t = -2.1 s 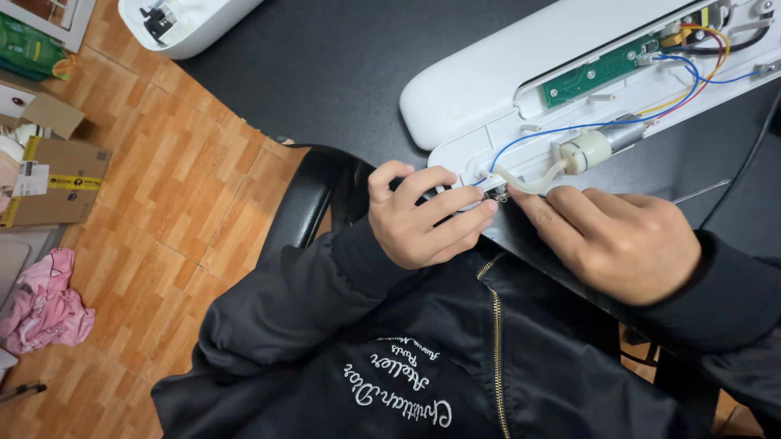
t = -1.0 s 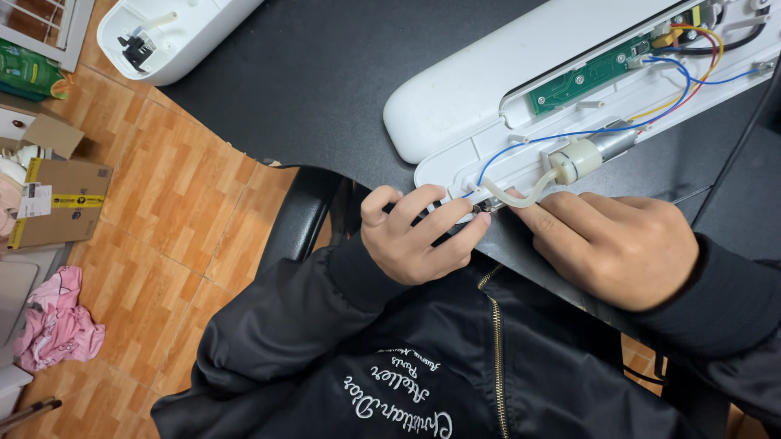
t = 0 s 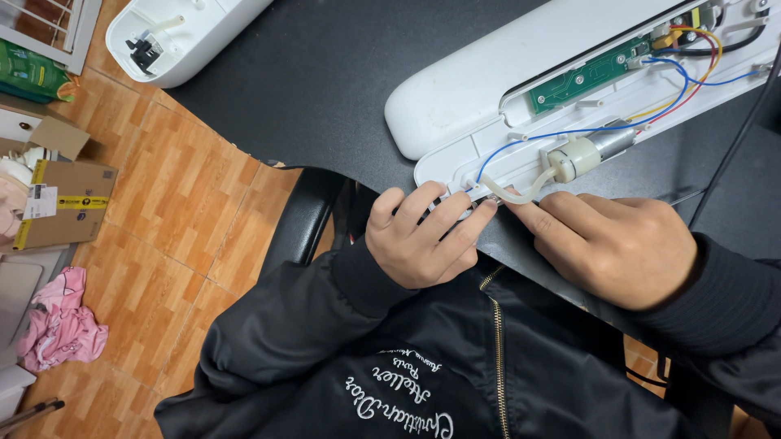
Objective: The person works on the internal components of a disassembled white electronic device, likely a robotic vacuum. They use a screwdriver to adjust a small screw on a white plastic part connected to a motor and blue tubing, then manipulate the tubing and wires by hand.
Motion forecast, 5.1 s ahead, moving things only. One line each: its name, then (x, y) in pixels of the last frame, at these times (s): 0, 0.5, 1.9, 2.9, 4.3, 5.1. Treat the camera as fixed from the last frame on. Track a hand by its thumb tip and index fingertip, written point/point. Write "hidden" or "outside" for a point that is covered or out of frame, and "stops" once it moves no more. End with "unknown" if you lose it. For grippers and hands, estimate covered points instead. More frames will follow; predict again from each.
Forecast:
left hand: (463, 229)/(487, 203) (462, 230)/(488, 200) (468, 202)/(462, 201) (494, 197)/(482, 207) (493, 194)/(482, 205) (489, 192)/(483, 204)
right hand: (541, 217)/(510, 197) (538, 214)/(503, 195) (543, 209)/(504, 194) (555, 205)/(505, 193) (544, 206)/(515, 195) (539, 206)/(521, 197)

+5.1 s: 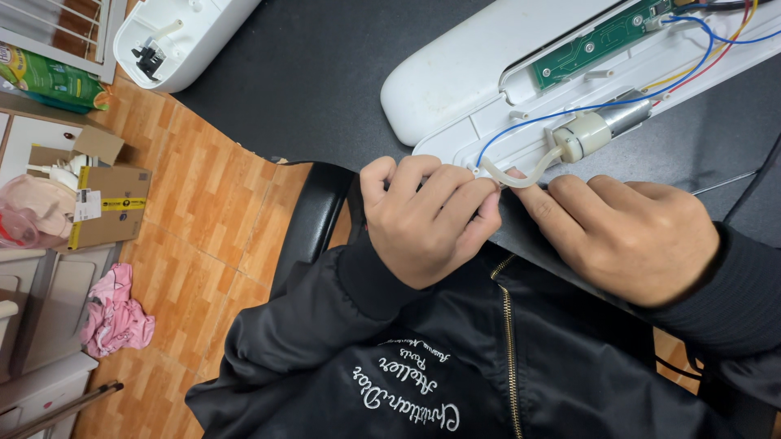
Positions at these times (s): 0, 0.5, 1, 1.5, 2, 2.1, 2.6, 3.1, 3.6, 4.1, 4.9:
opened white electronic device: (588, 77) (589, 77) (585, 77) (585, 77) (584, 78) (585, 78) (581, 75) (577, 72) (576, 69) (567, 70) (560, 71)
thin metal strip: (713, 185) (715, 187) (712, 187) (713, 187) (713, 187) (713, 187) (707, 190) (700, 188) (695, 186) (694, 187) (691, 191)
left hand: (489, 178)/(483, 192) (490, 181)/(495, 187) (463, 204)/(489, 184) (466, 209)/(493, 178) (491, 216)/(494, 188) (493, 225)/(496, 185) (489, 222)/(485, 212) (466, 187)/(479, 190) (443, 194)/(474, 179) (456, 186)/(467, 172) (451, 179)/(468, 166)
right hand: (547, 190)/(527, 182) (555, 187)/(525, 179) (559, 190)/(519, 175) (559, 188)/(521, 175) (553, 187)/(521, 177) (555, 186)/(520, 176) (563, 197)/(504, 177) (555, 197)/(502, 175) (543, 199)/(498, 172) (541, 199)/(497, 169) (547, 197)/(510, 172)

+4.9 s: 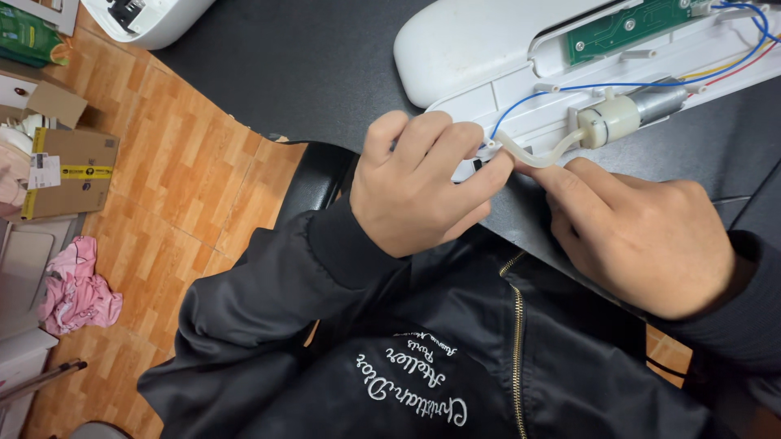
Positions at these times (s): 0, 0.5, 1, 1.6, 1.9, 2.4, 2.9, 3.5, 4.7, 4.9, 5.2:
opened white electronic device: (613, 59) (609, 59) (610, 55) (611, 56) (604, 53) (604, 51) (607, 45) (608, 45) (607, 45) (601, 45) (601, 46)
thin metal strip: (725, 199) (729, 199) (736, 199) (743, 194) (750, 193) (764, 190) (759, 195) (756, 197) (756, 191) (744, 192) (733, 193)
left hand: (471, 170)/(496, 158) (472, 166)/(470, 168) (481, 109)/(469, 165) (483, 161)/(482, 155) (477, 162)/(477, 154) (489, 156)/(477, 154) (482, 117)/(472, 157) (477, 119)/(474, 156) (476, 124)/(470, 160) (470, 111)/(466, 161) (466, 111)/(468, 164)
right hand: (566, 195)/(531, 166) (572, 197)/(522, 164) (579, 192)/(523, 167) (588, 189)/(527, 167) (592, 181)/(573, 187) (589, 159)/(532, 153) (584, 162)/(531, 146) (583, 161)/(528, 145) (575, 155)/(529, 154) (571, 162)/(517, 158) (575, 176)/(513, 160)

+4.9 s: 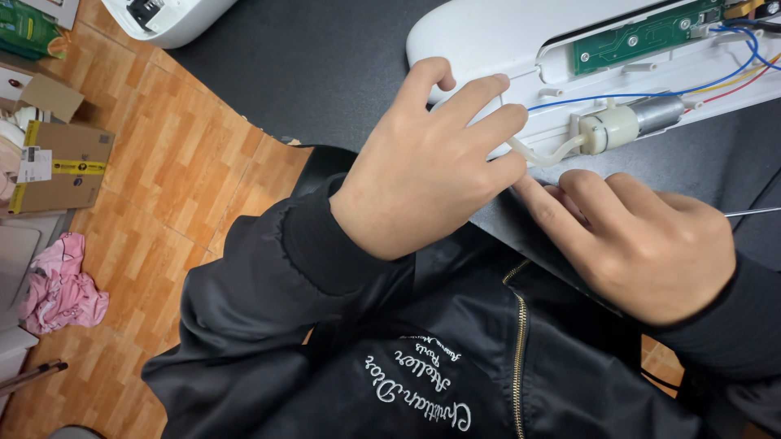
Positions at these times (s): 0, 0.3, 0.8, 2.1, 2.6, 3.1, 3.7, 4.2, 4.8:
thin metal strip: (744, 212) (733, 213) (720, 214) (727, 217) (741, 214) (728, 189) (708, 152) (706, 146) (670, 158)
left hand: (487, 124)/(480, 173) (482, 124)/(481, 175) (468, 142)/(490, 160) (479, 153)/(485, 158) (482, 135)/(474, 170) (469, 134)/(470, 175) (483, 151)/(477, 170) (474, 135)/(477, 166) (477, 127)/(469, 166)
right hand: (579, 177)/(527, 171) (582, 191)/(522, 173) (571, 197)/(513, 164) (572, 200)/(515, 167) (578, 194)/(527, 180) (564, 213)/(544, 215) (539, 171)/(516, 179) (565, 187)/(521, 174) (535, 191)/(519, 184)

